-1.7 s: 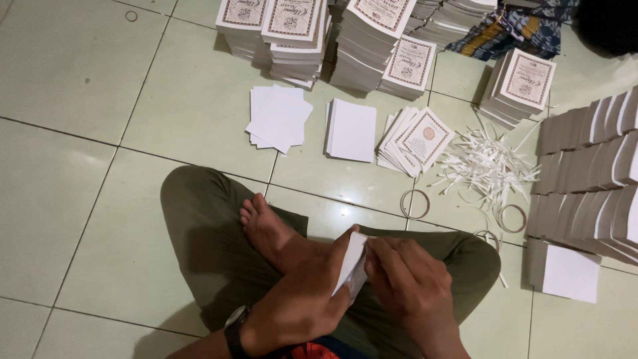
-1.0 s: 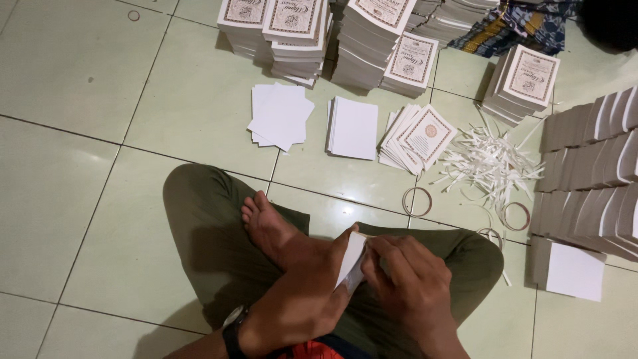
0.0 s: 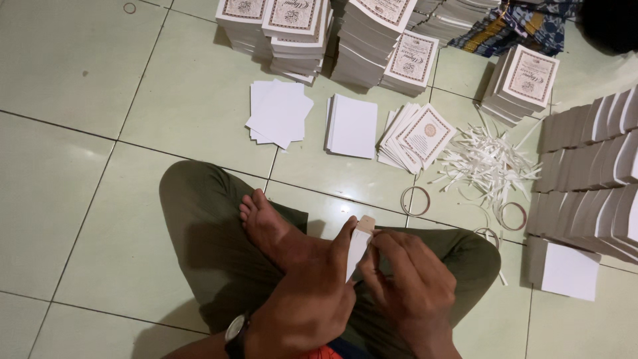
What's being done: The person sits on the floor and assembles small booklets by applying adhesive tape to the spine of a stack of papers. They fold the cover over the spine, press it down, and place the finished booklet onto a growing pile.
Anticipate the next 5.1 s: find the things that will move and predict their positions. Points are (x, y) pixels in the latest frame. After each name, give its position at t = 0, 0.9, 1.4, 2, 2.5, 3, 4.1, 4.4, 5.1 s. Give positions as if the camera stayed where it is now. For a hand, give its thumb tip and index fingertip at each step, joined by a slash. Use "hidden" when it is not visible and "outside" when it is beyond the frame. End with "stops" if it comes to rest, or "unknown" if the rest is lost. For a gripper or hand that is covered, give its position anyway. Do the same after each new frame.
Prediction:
thick book block with bordered pages: (359, 249) (366, 261) (350, 195) (341, 196) (345, 193) stops
folded white sheet with gold ornate interior: (277, 111) (277, 111) (277, 111) (277, 111) (277, 111) (277, 111) (282, 112) (300, 146) (318, 207)
left hand: (343, 285)/(338, 265) (345, 267)/(355, 220) (343, 190)/(341, 173) (329, 189)/(319, 179) (319, 188)/(312, 175) (302, 152)/(285, 123) (257, 116)/(251, 118) (274, 160)/(266, 165) (264, 228)/(248, 175)
right hand: (375, 239)/(373, 242) (417, 225)/(415, 226) (501, 201)/(509, 204) (504, 202)/(502, 202) (479, 194)/(483, 184) (458, 182)/(459, 186) (453, 183)/(455, 184) (363, 189)/(382, 174) (363, 204)/(374, 196)

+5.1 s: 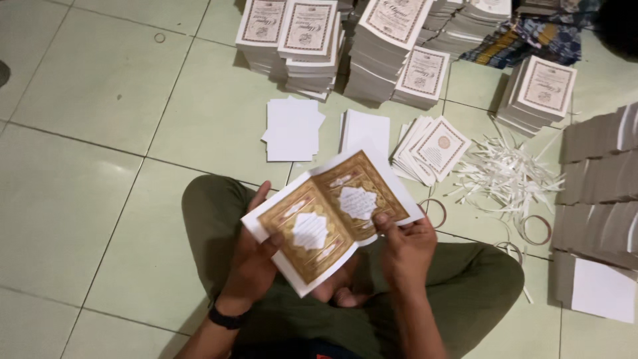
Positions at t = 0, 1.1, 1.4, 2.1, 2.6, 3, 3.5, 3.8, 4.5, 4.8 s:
folded white sheet with gold ornate interior: (333, 216) (361, 221) (364, 218) (342, 246) (363, 210) stops
left hand: (281, 235)/(266, 185) (297, 233)/(294, 189) (298, 234)/(300, 193) (324, 225)/(311, 211) (341, 200)/(339, 198) (336, 195)/(332, 188) stops
right hand: (378, 214)/(389, 205) (421, 215)/(437, 197) (424, 211)/(440, 195) (396, 236)/(399, 221) (390, 210)/(393, 205) stops

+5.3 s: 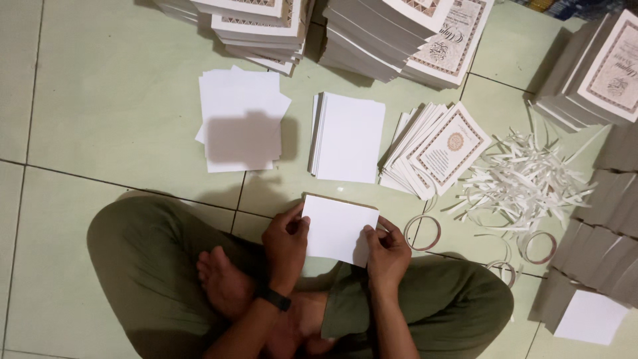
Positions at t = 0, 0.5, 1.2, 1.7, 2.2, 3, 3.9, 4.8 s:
thick book block with bordered pages: (342, 200) (342, 200) (342, 200) (342, 200) (340, 207) (331, 263) outside outside
left hand: (306, 217)/(300, 204) (305, 217)/(300, 204) (322, 206)/(298, 189) (322, 195)/(307, 195) (294, 188)/(296, 194) (298, 303)/(300, 265) outside outside
right hand: (369, 228)/(380, 220) (368, 228)/(378, 219) (349, 207)/(381, 206) (350, 199)/(374, 206) (387, 208)/(383, 209) (326, 324)/(338, 310) outside outside

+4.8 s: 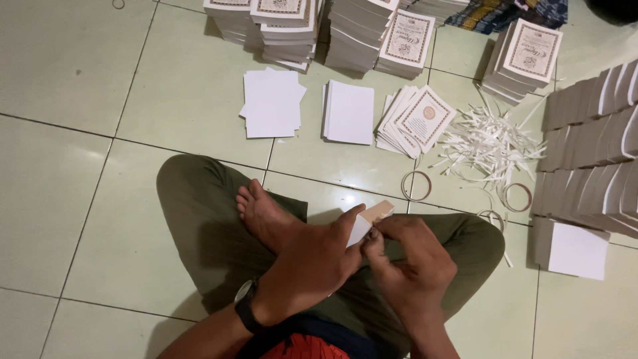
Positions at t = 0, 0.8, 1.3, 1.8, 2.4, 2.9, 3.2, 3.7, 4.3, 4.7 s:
thick book block with bordered pages: (367, 223) (357, 214) (346, 181) (344, 184) (347, 174) stops
thin printed insert with round emblem: (426, 118) (426, 118) (426, 118) (426, 118) (425, 112) (396, 153) (354, 186) (361, 170) (317, 214) (347, 226)
white tape backing strip: hidden (440, 193) (479, 208) hidden hidden hidden hidden hidden hidden hidden
left hand: (362, 246)/(362, 205) (345, 192)/(344, 177) (327, 157)/(326, 154) (322, 166)/(318, 158) (319, 167)/(315, 158) (348, 161)/(343, 149) (346, 173)/(333, 153) (316, 165)/(322, 155) (305, 203)/(295, 203) (344, 218)/(331, 174)
right hand: (378, 227)/(377, 230) (482, 184)/(493, 197) (510, 196)/(504, 193) (468, 157)/(463, 155) (437, 137)/(441, 139) (420, 166)/(430, 159) (369, 209)/(387, 193) (411, 186)/(412, 194) (392, 164)/(389, 157) (363, 219)/(373, 212)

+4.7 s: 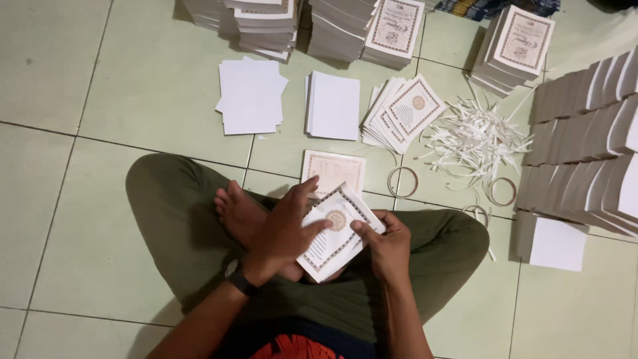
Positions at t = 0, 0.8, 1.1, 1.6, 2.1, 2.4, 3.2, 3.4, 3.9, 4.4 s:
thin printed insert with round emblem: (334, 231) (343, 217) (335, 241) (336, 193) (338, 172) (336, 167) (337, 163) stops
left hand: (330, 223)/(317, 177) (300, 202)/(302, 195) (297, 255)/(326, 251) (311, 173)/(306, 165) (312, 162)/(307, 158) (310, 160)/(306, 157) stops
right hand: (351, 222)/(361, 214) (387, 211)/(384, 212) (389, 232)/(373, 223) (364, 184)/(369, 175) (361, 176)/(369, 166) (360, 174)/(369, 166) stops

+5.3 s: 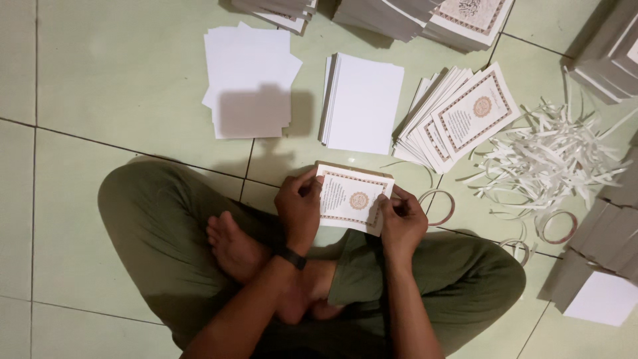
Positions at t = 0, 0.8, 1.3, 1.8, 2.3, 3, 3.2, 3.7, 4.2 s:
thick book block with bordered pages: (355, 169) (355, 169) (355, 169) (355, 169) (355, 170) (354, 171) (352, 170) (351, 177) (330, 174)
thin printed insert with round emblem: (353, 199) (354, 184) (352, 184) (355, 182) (355, 169) (354, 170) (352, 169) (351, 177) (330, 174)
thin roll of double-sided tape: (436, 206) (436, 206) (436, 206) (436, 206) (436, 206) (436, 206) (436, 206) (446, 200) (499, 286)
left hand: (318, 177)/(313, 169) (333, 174)/(319, 170) (342, 176)/(315, 177) (327, 175)/(317, 180) (317, 181)/(316, 175) (320, 210)/(317, 219) (316, 198)/(292, 179) (323, 191)/(310, 161) (390, 199)/(399, 177)
right hand: (380, 197)/(392, 188) (376, 177)/(391, 178) (360, 176)/(390, 188) (394, 179)/(396, 184) (381, 201)/(390, 192) (372, 201)/(398, 188) (382, 201)/(402, 188) (427, 206)/(435, 202) (475, 291)/(484, 295)

